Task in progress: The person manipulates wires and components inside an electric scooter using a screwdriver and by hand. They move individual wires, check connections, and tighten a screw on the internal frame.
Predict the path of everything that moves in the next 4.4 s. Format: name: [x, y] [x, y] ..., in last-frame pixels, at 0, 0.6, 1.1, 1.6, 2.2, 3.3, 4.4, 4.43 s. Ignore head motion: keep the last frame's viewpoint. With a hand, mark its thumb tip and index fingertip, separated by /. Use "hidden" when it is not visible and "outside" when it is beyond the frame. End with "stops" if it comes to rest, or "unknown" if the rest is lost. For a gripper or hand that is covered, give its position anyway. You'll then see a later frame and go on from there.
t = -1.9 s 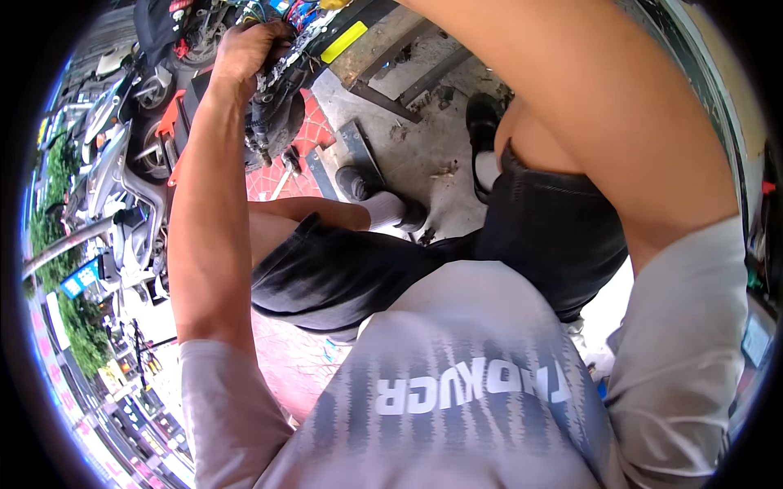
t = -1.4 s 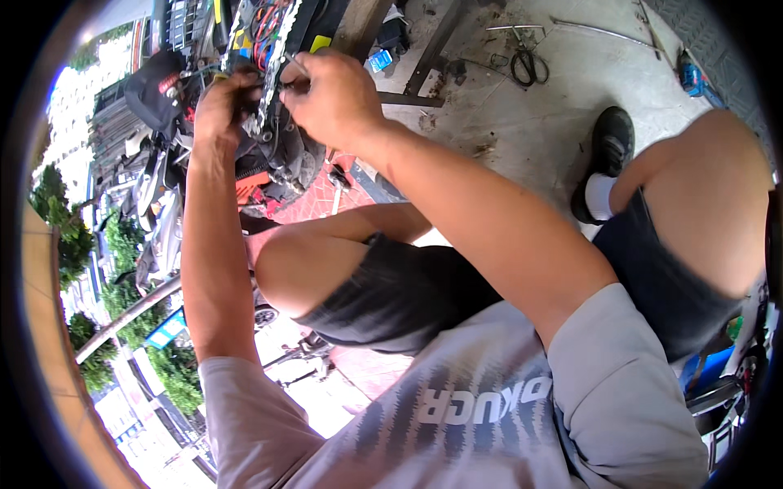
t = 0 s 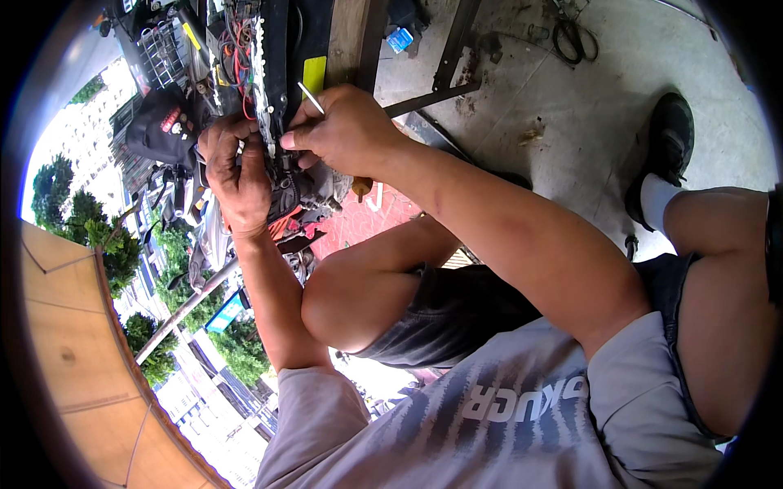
yellow-handled screwdriver: [335, 139] [335, 139] [358, 170] [354, 166] [352, 169] [365, 168] [370, 175] [369, 176]
left hand: [251, 136]/[255, 125] [245, 137]/[253, 124] [242, 135]/[232, 122] [239, 128]/[238, 118] [247, 110]/[254, 105] [248, 116]/[253, 109] [250, 120]/[259, 117] [250, 120]/[259, 116]
right hand: [285, 145]/[295, 144] [285, 143]/[294, 142] [308, 160]/[311, 151] [306, 152]/[312, 146] [300, 153]/[307, 156] [322, 159]/[335, 151] [320, 163]/[337, 159] [320, 163]/[336, 159]

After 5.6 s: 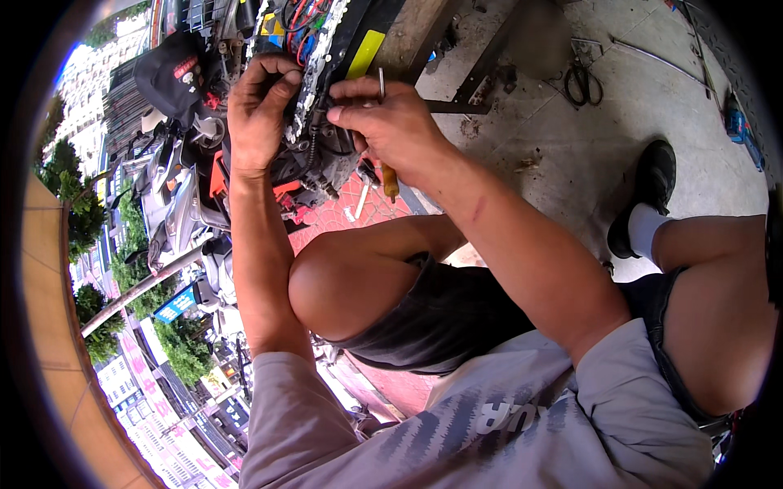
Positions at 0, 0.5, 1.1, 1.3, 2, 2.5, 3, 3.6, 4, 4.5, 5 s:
yellow-handled screwdriver: [385, 141] [382, 150] [375, 157] [383, 157] [392, 140] [395, 140] [390, 149] [366, 114] [375, 149] [390, 145] [369, 146]
left hand: [293, 78]/[296, 71] [282, 77]/[287, 72] [294, 77]/[297, 74] [292, 79]/[297, 75] [285, 71]/[292, 69] [298, 69]/[304, 65] [294, 68]/[301, 65] [286, 74]/[294, 67] [290, 71]/[298, 65] [282, 73]/[290, 66] [277, 72]/[287, 67]
right hand: [330, 115]/[331, 100] [338, 119]/[332, 97] [340, 127]/[333, 97] [343, 121]/[338, 96] [344, 112]/[335, 95] [350, 114]/[342, 89] [336, 127]/[334, 115] [318, 101]/[330, 105] [312, 134]/[352, 137] [338, 123]/[350, 121] [342, 122]/[344, 93]

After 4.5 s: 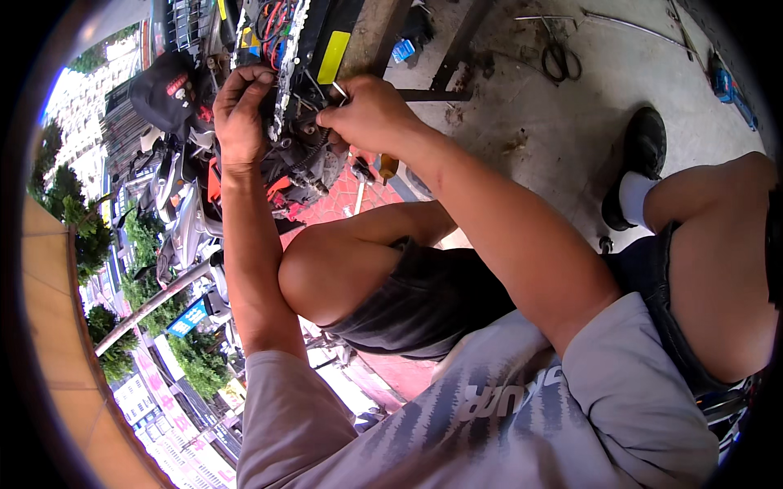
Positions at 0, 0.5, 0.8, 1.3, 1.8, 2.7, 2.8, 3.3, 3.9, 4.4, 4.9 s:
yellow-handled screwdriver: [367, 134] [346, 137] [338, 149] [341, 156] [384, 79] [332, 134] [333, 130] [334, 119] [320, 131] [350, 133] [359, 57]
bundle of thin colored wires: [273, 68] [268, 69] [269, 65] [267, 70] [270, 69] [259, 76] [260, 74] [261, 73] [260, 72] [272, 90] [298, 57]
left hand: [262, 79]/[269, 72] [259, 78]/[267, 73] [266, 80]/[271, 72] [262, 80]/[266, 76] [263, 79]/[269, 75] [258, 82]/[263, 71] [257, 82]/[263, 72] [257, 81]/[261, 71] [257, 83]/[260, 73] [256, 83]/[263, 83] [288, 62]/[289, 59]
right hand: [316, 118]/[328, 116] [319, 116]/[318, 90] [298, 123]/[299, 105] [303, 120]/[290, 105] [388, 33]/[375, 55] [314, 118]/[327, 128] [316, 117]/[329, 126] [321, 110]/[331, 127] [313, 113]/[321, 123] [338, 112]/[347, 113] [337, 72]/[355, 56]

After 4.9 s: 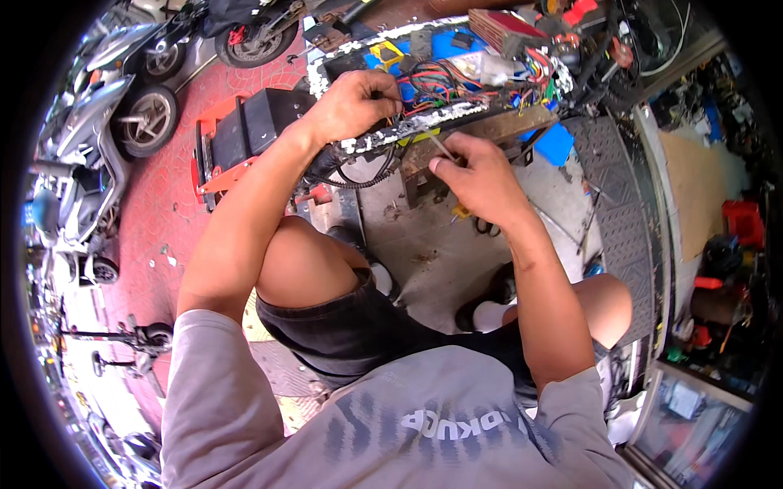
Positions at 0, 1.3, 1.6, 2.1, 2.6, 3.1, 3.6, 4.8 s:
yellow-handled screwdriver: [451, 165] [451, 178] [457, 179] [457, 182] [456, 178] [418, 178] [375, 185] [387, 187]
bundle of thin colored wires: [399, 110] [392, 109] [393, 112] [396, 103] [397, 106] [389, 106] [364, 94] [363, 104]
left hand: [392, 105]/[392, 103] [386, 115]/[383, 107] [389, 108]/[384, 109] [383, 114]/[386, 106] [383, 106]/[377, 101] [375, 105]/[378, 102] [359, 89]/[365, 92] [362, 77]/[365, 85]
right hand: [437, 162]/[442, 158] [433, 167]/[441, 175] [441, 169]/[448, 177] [440, 173]/[448, 181] [439, 169]/[441, 172] [409, 158]/[393, 158] [388, 166]/[379, 166] [394, 163]/[389, 166]

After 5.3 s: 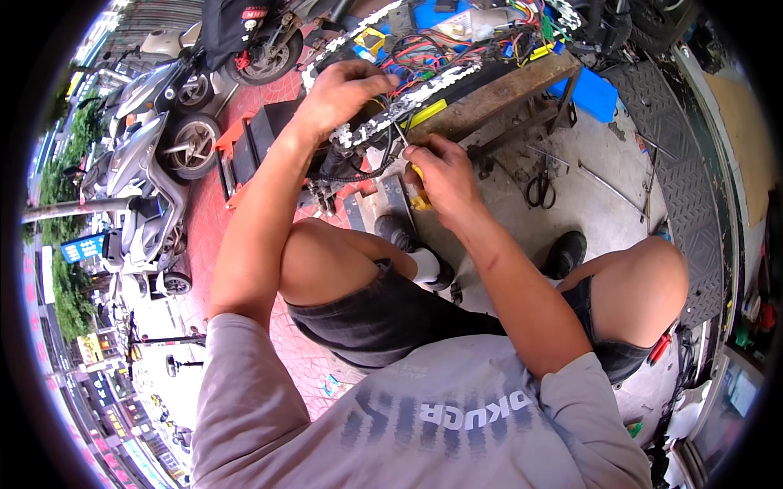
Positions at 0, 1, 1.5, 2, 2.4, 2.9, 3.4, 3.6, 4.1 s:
yellow-handled screwdriver: [414, 165] [416, 168] [417, 168] [418, 166] [417, 165] [413, 161] [401, 152] [398, 159] [397, 157]
bundle of thin colored wires: [384, 93] [387, 95] [391, 92] [390, 93] [377, 93] [385, 96] [374, 85] [374, 79] [382, 87]
left hand: [389, 82]/[385, 88] [386, 83]/[388, 85] [387, 82]/[387, 91] [386, 91]/[388, 93] [371, 69]/[381, 72] [381, 90]/[382, 92] [365, 82]/[368, 86] [364, 83]/[368, 87] [365, 101]/[373, 95]
right hand: [407, 150]/[406, 157] [409, 149]/[411, 159] [410, 150]/[411, 157] [414, 149]/[410, 158] [414, 150]/[409, 158] [413, 148]/[411, 153] [401, 142]/[404, 139] [407, 148]/[400, 148] [402, 145]/[397, 145]

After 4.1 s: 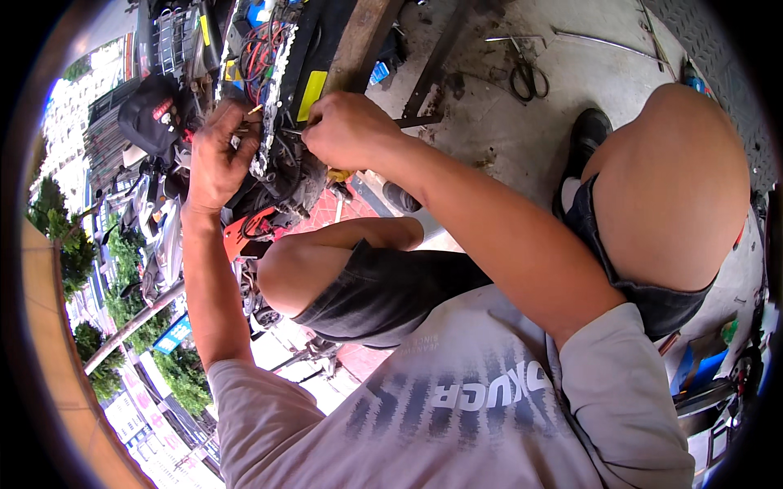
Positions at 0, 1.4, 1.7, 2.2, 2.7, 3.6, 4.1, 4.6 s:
yellow-handled screwdriver: [321, 147] [309, 147] [309, 145] [310, 154] [329, 150] [333, 148] [283, 89] [277, 67]
bundle of thin colored wires: [254, 108] [252, 104] [250, 105] [251, 112] [267, 107] [270, 101] [260, 107] [268, 97]
left hand: [250, 130]/[252, 121] [250, 109]/[257, 105] [240, 112]/[245, 105] [243, 115]/[253, 106] [263, 118]/[267, 109] [265, 109]/[265, 106] [248, 118]/[256, 111] [262, 111]/[265, 106]
right hand: [314, 135]/[319, 134] [310, 135]/[313, 131] [302, 135]/[296, 134] [305, 142]/[311, 138] [313, 137]/[322, 139] [311, 138]/[322, 139] [237, 107]/[274, 91] [270, 82]/[277, 74]

